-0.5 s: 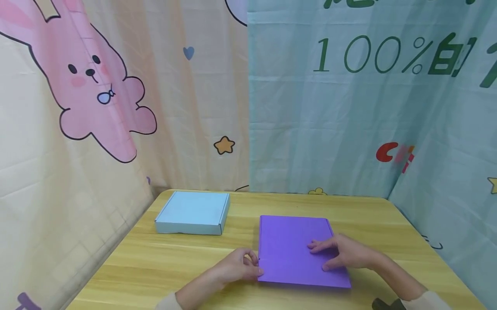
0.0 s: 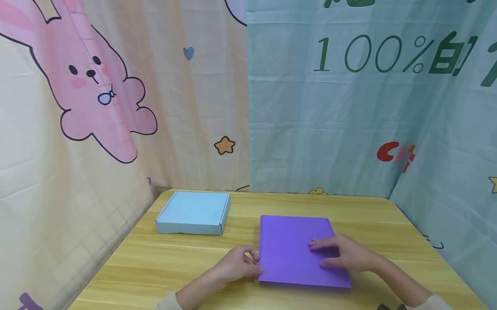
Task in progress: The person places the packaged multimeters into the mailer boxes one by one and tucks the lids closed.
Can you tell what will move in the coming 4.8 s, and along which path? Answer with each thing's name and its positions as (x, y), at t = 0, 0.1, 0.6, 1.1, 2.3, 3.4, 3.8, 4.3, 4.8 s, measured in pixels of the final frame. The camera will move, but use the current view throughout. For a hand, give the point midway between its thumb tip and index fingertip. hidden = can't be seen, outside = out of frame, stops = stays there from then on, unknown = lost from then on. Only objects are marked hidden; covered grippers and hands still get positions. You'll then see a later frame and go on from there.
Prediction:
left hand: (258, 271) (258, 270) (259, 251) (273, 256) (275, 262) (259, 255) (260, 258) stops
right hand: (314, 258) (315, 257) (330, 254) (342, 257) (343, 277) (342, 267) (341, 269) stops

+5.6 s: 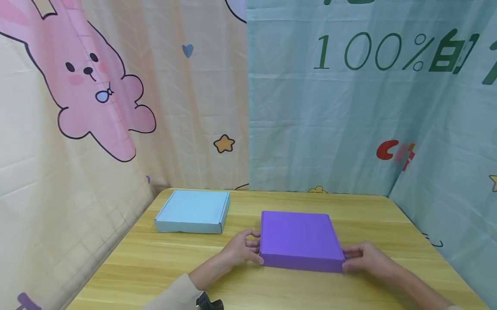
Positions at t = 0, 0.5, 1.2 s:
purple mailer box: (300, 241) (300, 232) (299, 222)
left hand: (260, 252) (263, 242) (265, 232)
right hand: (340, 260) (338, 245) (335, 236)

